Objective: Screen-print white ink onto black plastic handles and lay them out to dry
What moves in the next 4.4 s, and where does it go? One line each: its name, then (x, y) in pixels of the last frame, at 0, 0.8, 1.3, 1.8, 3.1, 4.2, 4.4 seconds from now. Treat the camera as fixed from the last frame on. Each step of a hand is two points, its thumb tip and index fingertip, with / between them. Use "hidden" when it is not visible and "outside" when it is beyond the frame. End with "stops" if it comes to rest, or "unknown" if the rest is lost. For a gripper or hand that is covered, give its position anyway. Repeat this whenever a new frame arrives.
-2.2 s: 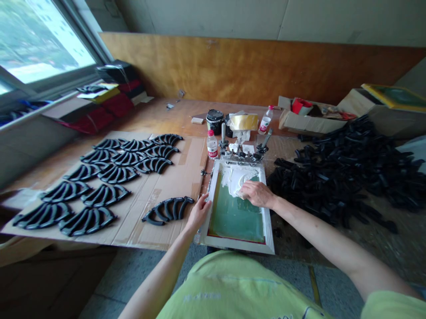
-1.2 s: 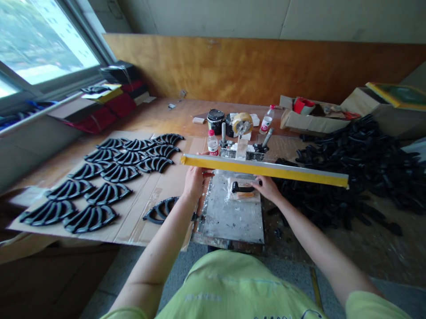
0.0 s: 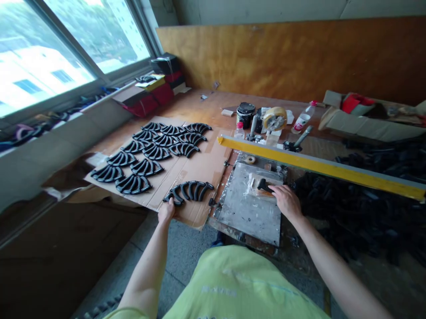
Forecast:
hinged screen-printing frame with green mesh: (296, 160) (296, 160) (296, 160) (296, 160) (257, 194) (254, 204) (254, 204)
small ink squeegee: (273, 138) (273, 138) (273, 138) (273, 138) (273, 138) (263, 177) (261, 187)
bunch of black plastic handles: (190, 191) (178, 187) (173, 180) (173, 179) (179, 161) stops
black plastic handle: (170, 199) (170, 198) (172, 192) (173, 191) hidden hidden hidden
left hand: (174, 196)/(177, 206) (171, 198)/(172, 204) (187, 193)/(182, 187) (192, 194)/(186, 188) (229, 166)/(235, 171) (232, 189)/(231, 184) (232, 189)/(231, 184)
right hand: (275, 193)/(268, 188) (194, 196)/(195, 194) (194, 193)/(193, 191) (192, 191)/(194, 189) unknown

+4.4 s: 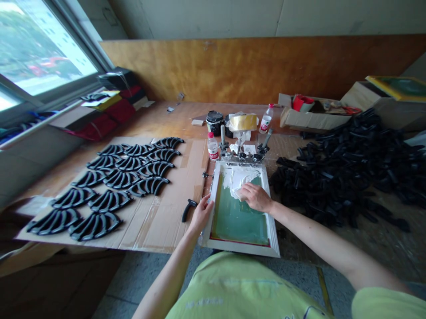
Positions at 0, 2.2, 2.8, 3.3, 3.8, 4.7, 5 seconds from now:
hinged screen-printing frame with green mesh: (240, 208) (247, 198) (240, 206) (242, 207) (259, 165) (255, 168) (255, 168)
small ink squeegee: (240, 193) (242, 156) (242, 191) (242, 186) (240, 149) stops
black plastic handle: hidden hidden hidden hidden (244, 190) (169, 216) (169, 216)
black plastic handle: hidden hidden hidden hidden hidden (304, 188) (269, 186)
left hand: (214, 202)/(212, 196) (200, 182)/(210, 182) (213, 204)/(211, 198) (213, 203)/(210, 196) (201, 162)/(208, 160) (173, 217)/(172, 220) unknown

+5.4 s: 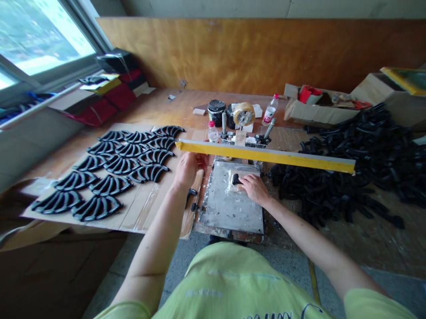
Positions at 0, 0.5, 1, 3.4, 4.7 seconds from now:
hinged screen-printing frame with green mesh: (258, 154) (239, 196) (239, 196) (241, 191) (240, 196)
small ink squeegee: (240, 138) (237, 155) (241, 178) (242, 147) (241, 152)
black plastic handle: (239, 180) hidden hidden (166, 206) (166, 206)
left hand: (192, 147)/(205, 148) (212, 193)/(209, 185) (211, 194)/(210, 189) (204, 173)/(211, 175) (207, 184)/(207, 179)
right hand: (244, 185)/(242, 180) (240, 159)/(238, 150) (244, 179)/(243, 182) (269, 170)/(264, 166) (243, 158)/(240, 145)

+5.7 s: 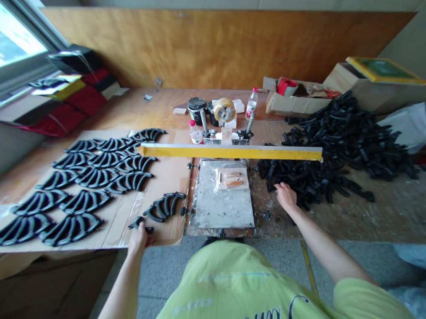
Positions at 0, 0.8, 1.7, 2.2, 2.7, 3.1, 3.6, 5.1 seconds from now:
hinged screen-printing frame with green mesh: (230, 152) (230, 187) (227, 194) (228, 175) (231, 154) stops
small ink squeegee: (226, 136) (226, 136) (227, 182) (227, 136) stops
bunch of black plastic handles: (164, 207) (164, 207) (164, 207) (164, 207) (164, 207) (164, 207) (164, 207) (115, 207)
black plastic handle: (274, 185) hidden hidden hidden (206, 197) (137, 235) (133, 233) (112, 215)
black plastic handle: hidden hidden hidden hidden hidden (271, 169) (227, 177) (231, 178)
left hand: (151, 217)/(156, 228) (181, 174)/(195, 175) (199, 195)/(197, 189) (173, 161)/(189, 160) (215, 196)/(221, 201) (140, 229)/(156, 229) (141, 228)/(141, 233) (138, 211)/(134, 211)
right hand: (279, 190)/(274, 187) (254, 164)/(248, 160) (231, 181)/(226, 183) (254, 142)/(254, 138) (218, 201)/(218, 199) (269, 169)/(274, 167) (232, 180)/(226, 178) (143, 217)/(147, 207)

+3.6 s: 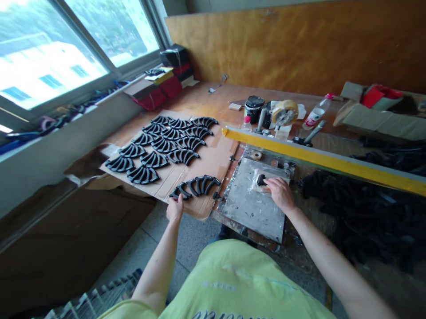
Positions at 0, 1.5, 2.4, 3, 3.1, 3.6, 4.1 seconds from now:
hinged screen-printing frame with green mesh: (310, 157) (310, 157) (310, 157) (268, 200) (265, 198) stops
small ink squeegee: (282, 135) (282, 135) (282, 135) (282, 135) (273, 154) (265, 176) (266, 185)
bunch of black plastic handles: (196, 186) (175, 172) stops
black plastic handle: (176, 196) (166, 176) hidden hidden hidden hidden hidden
left hand: (182, 194)/(180, 198) (182, 181)/(179, 179) (215, 174)/(215, 171) (237, 183)/(235, 176) (237, 186)/(233, 178) (234, 186)/(233, 181) (235, 185)/(234, 181)
right hand: (271, 186)/(265, 181) (185, 187)/(189, 180) (311, 200)/(306, 196) (285, 161)/(289, 145) (273, 161)/(272, 151) (269, 179)/(266, 179) (267, 186)/(264, 186)

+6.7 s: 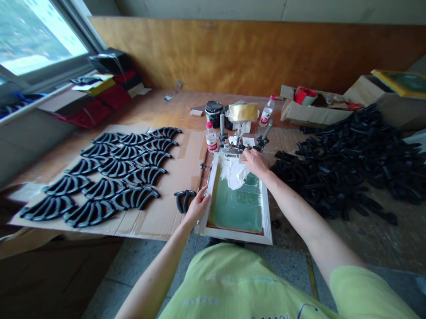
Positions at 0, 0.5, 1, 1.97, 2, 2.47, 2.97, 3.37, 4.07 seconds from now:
hinged screen-printing frame with green mesh: (238, 198) (238, 197) (242, 197) (253, 157) (253, 157) (253, 157) (242, 192) (237, 196) (238, 198)
small ink squeegee: (244, 158) (238, 175) (244, 151) (247, 142) (247, 142) (247, 142) (247, 142) (240, 162) (237, 174)
black plastic handle: hidden hidden hidden (290, 179) (290, 179) (246, 180) hidden hidden hidden
left hand: (210, 195)/(208, 187) (209, 195)/(209, 188) (201, 180)/(206, 177) (169, 207)/(172, 220) (171, 208)/(172, 220) (186, 176)/(190, 182) (201, 175)/(209, 176) (210, 195)/(207, 187) (210, 195)/(206, 187)
right hand: (244, 162)/(243, 157) (242, 180)/(240, 183) (250, 150)/(251, 139) (294, 181)/(286, 178) (293, 182)/(286, 179) (244, 183)/(241, 181) (262, 173)/(258, 172) (239, 165)/(239, 164) (238, 177)/(234, 172)

